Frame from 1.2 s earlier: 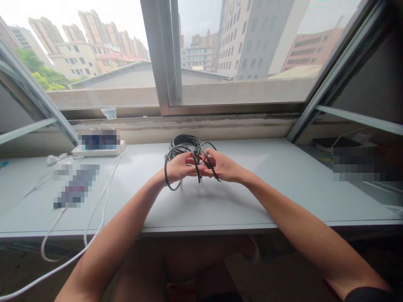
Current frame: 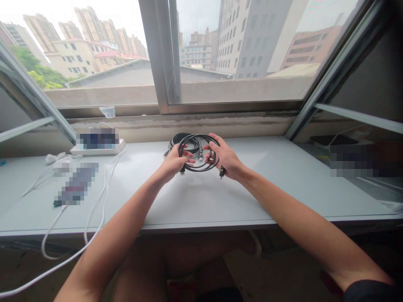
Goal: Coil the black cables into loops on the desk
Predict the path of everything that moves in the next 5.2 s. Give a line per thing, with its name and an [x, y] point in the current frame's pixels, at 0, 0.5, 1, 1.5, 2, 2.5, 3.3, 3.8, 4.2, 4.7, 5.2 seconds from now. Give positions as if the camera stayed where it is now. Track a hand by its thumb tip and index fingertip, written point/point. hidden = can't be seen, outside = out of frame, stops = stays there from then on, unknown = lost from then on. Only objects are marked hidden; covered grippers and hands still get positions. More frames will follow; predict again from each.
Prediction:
black HDMI cable: [200, 153] [204, 162] [199, 170] [196, 169] [198, 168] [204, 163] [199, 173] [216, 172] [232, 154] [234, 148] [234, 148]
left hand: [193, 160]/[187, 147] [194, 154]/[189, 161] [192, 144]/[194, 148] [190, 149]/[191, 148] [193, 147]/[196, 147] [194, 149]/[195, 144] [192, 155]/[196, 152] [201, 160]/[202, 159] [201, 164]/[203, 165] [202, 165]/[204, 166] [182, 138]/[182, 141]
right hand: [209, 142]/[210, 135] [210, 143]/[206, 140] [202, 153]/[201, 149] [204, 155]/[205, 155] [203, 149]/[200, 147] [207, 144]/[202, 142] [206, 160]/[202, 159] [222, 160]/[220, 162] [241, 148]/[239, 143] [230, 165]/[231, 158] [227, 156]/[228, 151]

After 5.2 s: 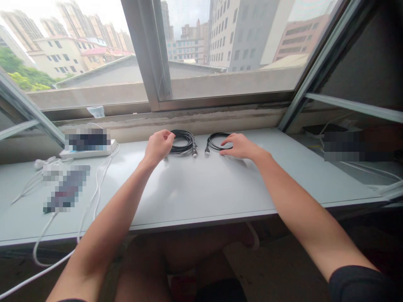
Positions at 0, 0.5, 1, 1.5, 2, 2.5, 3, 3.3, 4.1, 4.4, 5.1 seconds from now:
black HDMI cable: [179, 140] [177, 140] [187, 138] [196, 140] [196, 145] [196, 147] [189, 157] [187, 152] [190, 146] [190, 150] [192, 164]
left hand: [173, 136]/[174, 138] [167, 143]/[164, 142] [177, 142]/[172, 141] [191, 149]/[183, 148] [193, 142]/[185, 141] [184, 141]/[186, 138] [170, 153]/[173, 146] [167, 145]/[166, 144] [162, 139]/[162, 145] [167, 138]/[174, 145] [197, 154]/[205, 149]
right hand: [220, 151]/[221, 147] [219, 141]/[219, 140] [202, 153]/[201, 139] [202, 150]/[203, 147] [198, 144]/[202, 145] [201, 152]/[206, 149] [211, 151]/[213, 150] [214, 138]/[217, 139] [228, 130]/[220, 129] [212, 148]/[207, 145] [193, 165]/[191, 163]

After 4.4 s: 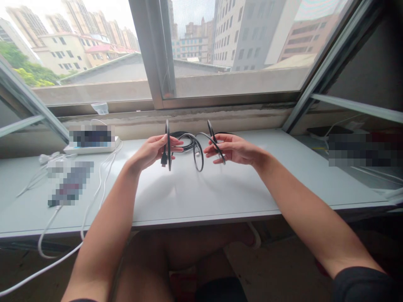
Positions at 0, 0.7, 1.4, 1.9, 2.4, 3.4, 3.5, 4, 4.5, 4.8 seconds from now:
black HDMI cable: [194, 148] [196, 162] [195, 132] [190, 152] [187, 153] [206, 143] [206, 146] [194, 153] [196, 154] [199, 157]
left hand: [172, 135]/[178, 142] [201, 152]/[208, 147] [166, 136]/[169, 140] [182, 147]/[180, 135] [176, 142]/[178, 139] [191, 140]/[185, 147] [189, 136]/[189, 146] [184, 137]/[185, 131] [185, 140]/[187, 138] [187, 146]/[190, 148]
right hand: [216, 147]/[211, 143] [196, 163]/[194, 161] [220, 128]/[218, 125] [203, 147]/[203, 140] [205, 148]/[201, 142] [215, 130]/[212, 126] [214, 131]/[211, 128] [202, 141]/[200, 140] [205, 139]/[203, 138] [206, 141]/[204, 140]

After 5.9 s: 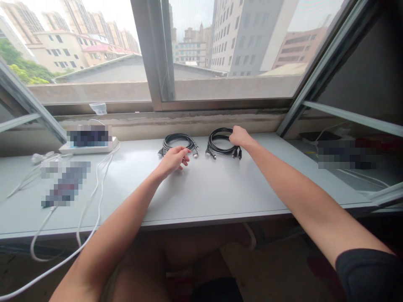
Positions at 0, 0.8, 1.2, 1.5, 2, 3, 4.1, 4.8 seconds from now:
black HDMI cable: [178, 143] [178, 143] [178, 141] [180, 141] [188, 138] [192, 149] [181, 153] [186, 149]
left hand: [187, 151]/[191, 154] [170, 144]/[164, 143] [169, 143]/[167, 142] [169, 141]/[167, 139] [180, 142]/[174, 140] [184, 138]/[179, 137] [166, 131]/[167, 128] [153, 127]/[155, 130]

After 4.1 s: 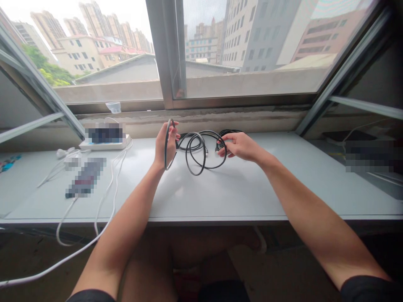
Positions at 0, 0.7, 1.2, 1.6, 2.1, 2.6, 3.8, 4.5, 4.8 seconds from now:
black HDMI cable: [195, 150] [198, 146] [194, 143] [197, 153] [198, 158] [203, 138] [209, 151] [213, 147] [206, 155]
left hand: [178, 128]/[179, 125] [166, 123]/[167, 127] [175, 127]/[176, 136] [202, 138]/[203, 146] [212, 154]/[212, 154] [189, 134]/[188, 138] [198, 143]/[201, 134] [200, 138]/[196, 145] [201, 142]/[203, 136]
right hand: [218, 143]/[218, 145] [247, 125]/[248, 135] [239, 133]/[233, 133] [211, 162]/[205, 154] [203, 156]/[214, 158] [219, 134]/[225, 135] [220, 131]/[215, 128] [219, 131]/[215, 129] [211, 139]/[209, 136]

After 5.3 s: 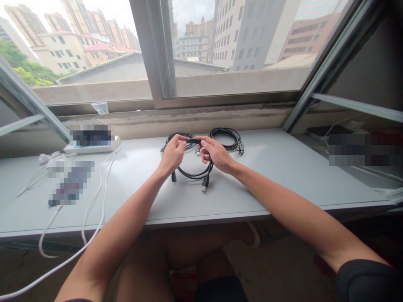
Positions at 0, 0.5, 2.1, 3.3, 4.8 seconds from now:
black HDMI cable: [193, 159] [186, 154] [187, 156] [185, 155] [196, 150]
left hand: [187, 143]/[189, 141] [180, 142]/[183, 135] [185, 142]/[186, 138] [185, 142]/[188, 135] [182, 134]/[188, 140]
right hand: [200, 141]/[196, 138] [198, 150]/[201, 148] [198, 155]/[207, 157] [199, 155]/[208, 161] [208, 132]/[204, 136]

